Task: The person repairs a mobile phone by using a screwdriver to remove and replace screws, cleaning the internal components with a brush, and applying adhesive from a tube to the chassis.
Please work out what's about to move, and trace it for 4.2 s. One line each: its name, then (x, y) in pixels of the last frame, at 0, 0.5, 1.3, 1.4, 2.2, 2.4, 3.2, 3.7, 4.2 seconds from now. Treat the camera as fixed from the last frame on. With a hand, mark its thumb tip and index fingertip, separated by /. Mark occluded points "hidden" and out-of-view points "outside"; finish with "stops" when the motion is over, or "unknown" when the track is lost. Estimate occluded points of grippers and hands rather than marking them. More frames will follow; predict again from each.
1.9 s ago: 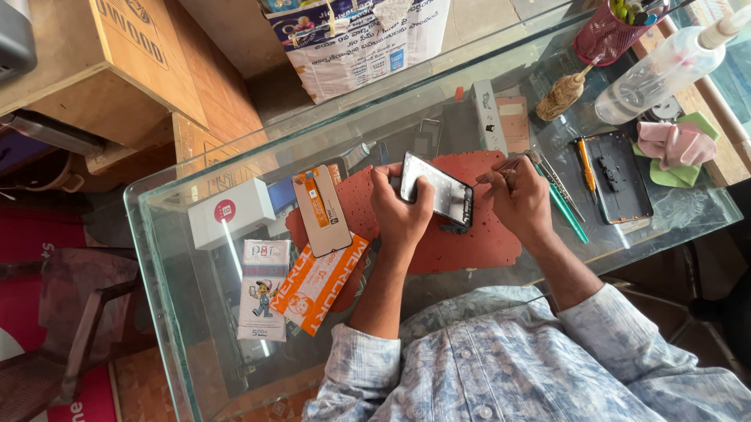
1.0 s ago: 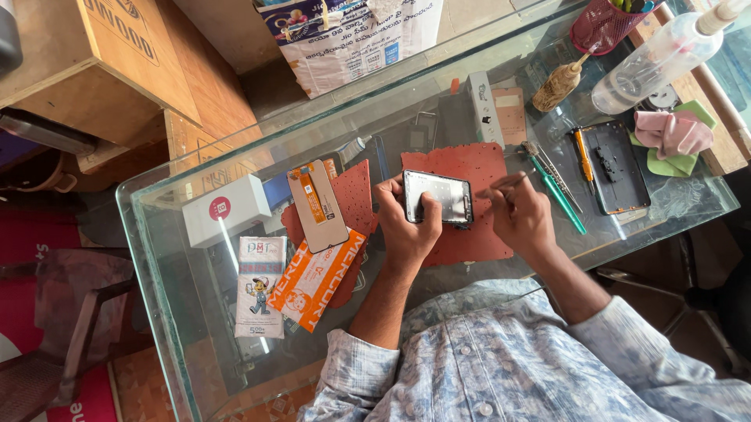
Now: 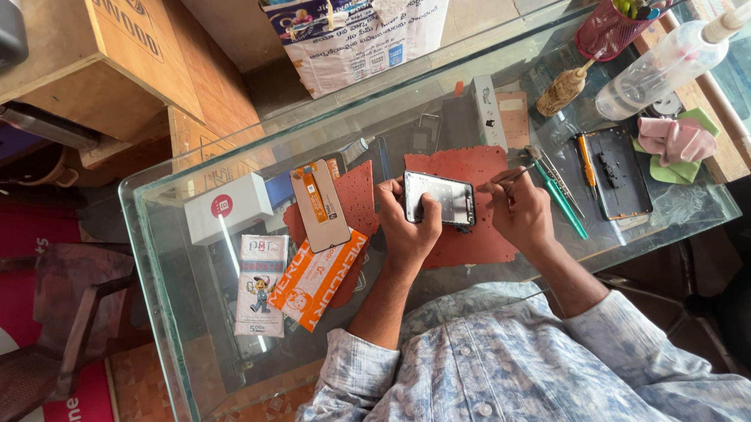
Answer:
black phone chassis with silver plate: (440, 198) (435, 196) (421, 190) (419, 191) (428, 188) (429, 189) (428, 189) (429, 190) (430, 206)
metal tweezers: (509, 178) (531, 184) (515, 176) stops
green toothbrush: (559, 197) (559, 197) (551, 185) (548, 185) (486, 181) (474, 176) (490, 196) (482, 184) (499, 196)
left hand: (428, 194)/(406, 190) (420, 192)/(400, 187) (421, 194)/(397, 165) (421, 194)/(396, 168) (425, 191)/(401, 171) stops
right hand: (495, 184)/(500, 181) (518, 195)/(519, 191) (546, 193)/(560, 177) (546, 193)/(555, 177) (493, 193)/(471, 161) (483, 190)/(464, 161) (506, 210)/(476, 179) (489, 205)/(470, 167) (512, 208)/(482, 186)

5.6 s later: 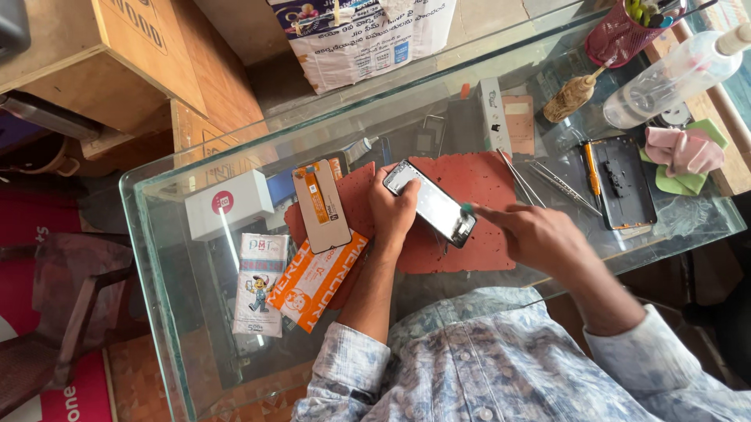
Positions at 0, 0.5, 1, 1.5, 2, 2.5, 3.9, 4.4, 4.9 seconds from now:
green toothbrush: (490, 216) (501, 228) (502, 223) (490, 217) (498, 224) (510, 234) (512, 203) (506, 223) (483, 218)
right hand: (509, 229)/(477, 206) (523, 248)/(488, 218) (518, 235)/(486, 211) (501, 230)/(473, 204) (518, 243)/(486, 213) (531, 249)/(490, 221) (500, 203)/(508, 219) (487, 230)/(487, 217) (476, 227)/(488, 224)

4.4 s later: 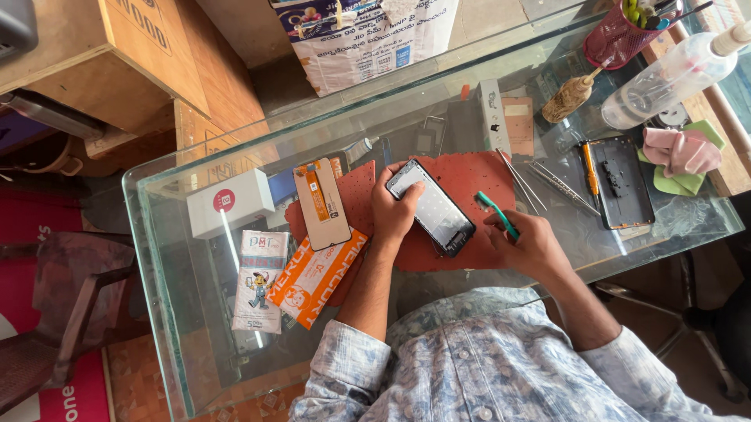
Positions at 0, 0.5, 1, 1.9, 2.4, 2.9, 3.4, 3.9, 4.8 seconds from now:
black phone chassis with silver plate: (431, 207) (428, 206) (429, 206) (431, 206) (434, 209) (429, 210) (431, 211) (432, 210) (427, 193)
green toothbrush: (507, 224) (483, 219) (474, 219) (526, 195) (513, 215) stops
small crusty brown squeeze bottle with nozzle: (568, 98) (568, 98) (568, 98) (568, 98) (568, 98) (484, 183) (473, 191) (477, 190) (525, 265)
right hand: (487, 231)/(487, 218) (477, 228)/(489, 225) (473, 225)/(491, 225) (513, 209)/(521, 193) (557, 119)/(597, 91) (486, 192)/(487, 163) (472, 203)/(476, 173) (473, 201)/(478, 173) (524, 279)/(523, 248)

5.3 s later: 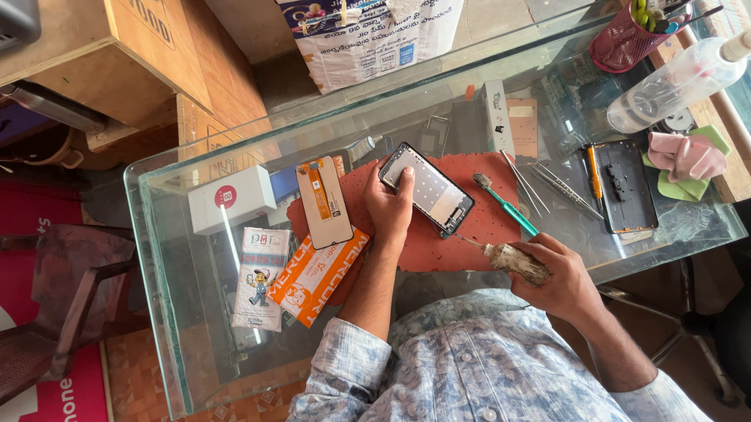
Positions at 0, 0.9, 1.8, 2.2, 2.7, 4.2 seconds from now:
black phone chassis with silver plate: (427, 189) (427, 189) (431, 196) (433, 211) stops
green toothbrush: (513, 211) (513, 211) (513, 211) (513, 211) (483, 191) (480, 228)
small crusty brown squeeze bottle with nozzle: (516, 263) (523, 253) (576, 136) (560, 117) stops
left hand: (407, 169)/(398, 155) (407, 170)/(399, 155) (417, 172)/(412, 164) (424, 180)/(414, 172) (424, 183)/(416, 175) (418, 183)/(413, 176)
right hand: (515, 276)/(514, 245) (522, 264)/(520, 234) (559, 155)/(595, 118) (548, 154)/(573, 140) (494, 209)/(485, 173) (500, 243)/(471, 220)

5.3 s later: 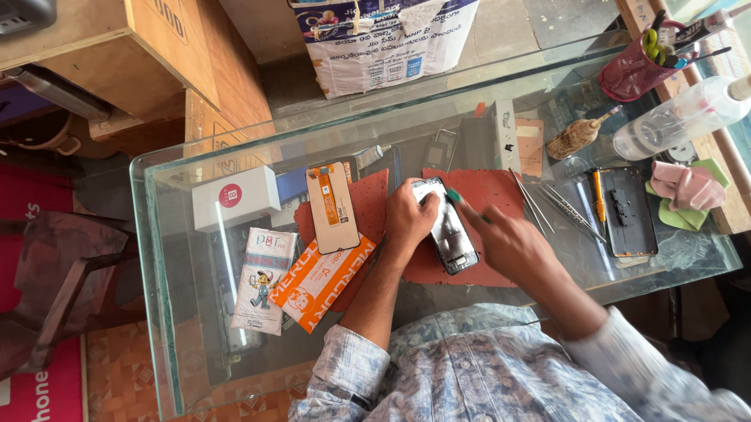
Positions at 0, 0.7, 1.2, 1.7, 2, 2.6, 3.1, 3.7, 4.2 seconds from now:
black phone chassis with silver plate: (445, 225) (445, 224) (446, 224) (446, 224) (446, 223) (446, 223) (446, 223) (446, 223) (434, 194)
green toothbrush: (472, 215) (457, 194) (450, 194) (498, 266) (467, 207) (510, 277) (483, 231) (476, 223) (518, 209)
left hand: (432, 191)/(425, 183) (433, 191)/(426, 181) (434, 191)/(426, 182) (432, 192)/(426, 183) (434, 190)/(426, 181) (432, 191)/(426, 181) (433, 191)/(427, 182) (433, 191)/(427, 182) (421, 180)/(398, 176)
right hand: (488, 233)/(462, 200) (465, 212)/(454, 179) (464, 216)/(442, 182) (518, 289)/(488, 252) (479, 225)/(461, 192) (533, 294)/(500, 256) (503, 252)/(476, 214) (496, 244)/(473, 207) (524, 232)/(511, 192)

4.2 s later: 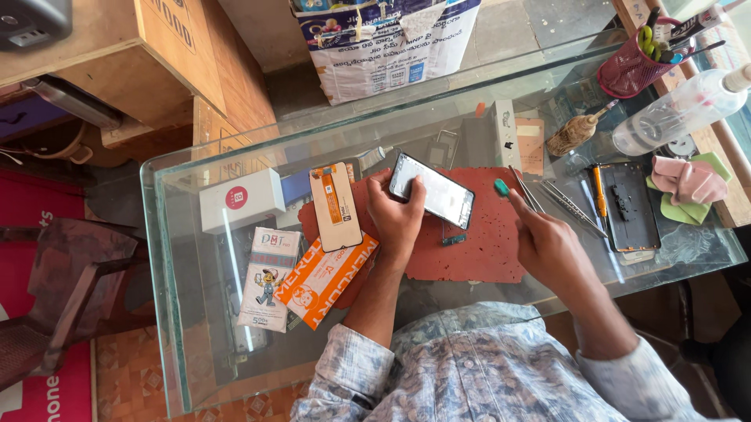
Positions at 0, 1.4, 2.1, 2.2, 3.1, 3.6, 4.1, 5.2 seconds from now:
black phone chassis with silver plate: (432, 191) (434, 197) (428, 196) (429, 195) (429, 195) (441, 171) (458, 190) (436, 226)
green toothbrush: (516, 205) (484, 232) (481, 234) (480, 211) (489, 254) (557, 219) stops
left hand: (418, 177)/(396, 174) (423, 187)/(397, 185) (413, 184)/(389, 183) (413, 183)/(388, 183) (414, 182)/(391, 182) (414, 186)/(392, 159) (435, 201)/(417, 173) (434, 200)/(434, 188)
right hand: (523, 228)/(509, 188) (494, 246)/(486, 211) (488, 260)/(479, 220) (485, 238)/(482, 195) (499, 277)/(482, 241) (509, 225)/(511, 199) (480, 178)/(463, 176) (563, 141)/(596, 123)

